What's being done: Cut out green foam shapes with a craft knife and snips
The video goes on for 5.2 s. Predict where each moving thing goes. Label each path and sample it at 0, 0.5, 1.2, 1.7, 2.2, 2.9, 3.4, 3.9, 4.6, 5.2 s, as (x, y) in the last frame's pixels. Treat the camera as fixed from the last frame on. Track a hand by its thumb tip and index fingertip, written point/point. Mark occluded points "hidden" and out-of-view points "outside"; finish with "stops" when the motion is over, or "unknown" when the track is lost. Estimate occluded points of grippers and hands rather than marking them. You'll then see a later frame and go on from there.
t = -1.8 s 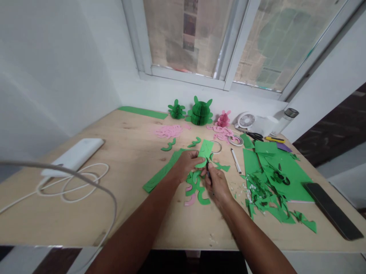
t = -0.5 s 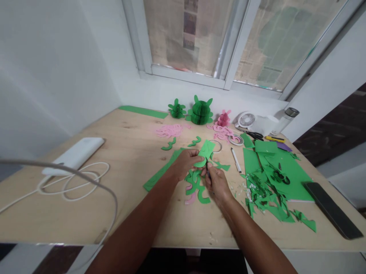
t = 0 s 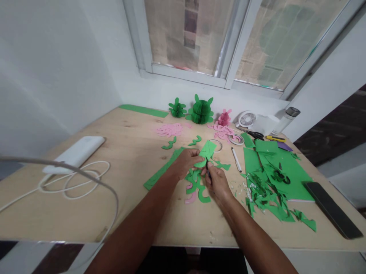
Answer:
small green foam piece with traced shapes: (207, 151) (207, 152) (207, 152) (208, 153) (207, 154) (205, 150) (207, 152) (209, 155) (207, 158) (208, 161)
small dark snips: (208, 170) (208, 169) (207, 170) (207, 171) (207, 172) (210, 167) (221, 162) stops
right hand: (209, 161)/(203, 174) (209, 161)/(204, 174) (208, 162)/(204, 175) (208, 162)/(203, 175) (207, 163)/(204, 177) (211, 161)/(205, 173) (213, 162)/(211, 163) (213, 162)/(213, 165) stops

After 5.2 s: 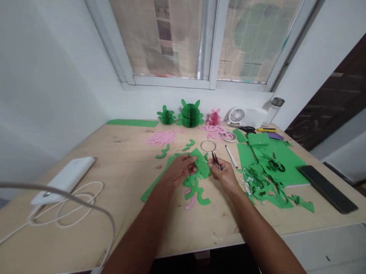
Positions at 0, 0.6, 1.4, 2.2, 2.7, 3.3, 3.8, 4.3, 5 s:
small green foam piece with traced shapes: (201, 163) (208, 167) (207, 165) (199, 156) (198, 154) (200, 156) stops
small dark snips: (216, 161) (216, 161) (217, 160) (206, 169) (206, 170) (208, 171) (210, 177) stops
left hand: (201, 159)/(197, 162) (208, 165)/(206, 165) (208, 164)/(207, 163) (200, 155)/(198, 156) (201, 156)/(200, 157) stops
right hand: (208, 163)/(208, 167) (208, 163)/(207, 164) (209, 163)/(208, 162) (208, 162)/(203, 171) (207, 163)/(202, 171) (207, 162)/(203, 170) (206, 162)/(201, 170) (205, 161)/(201, 171) (206, 161)/(204, 173)

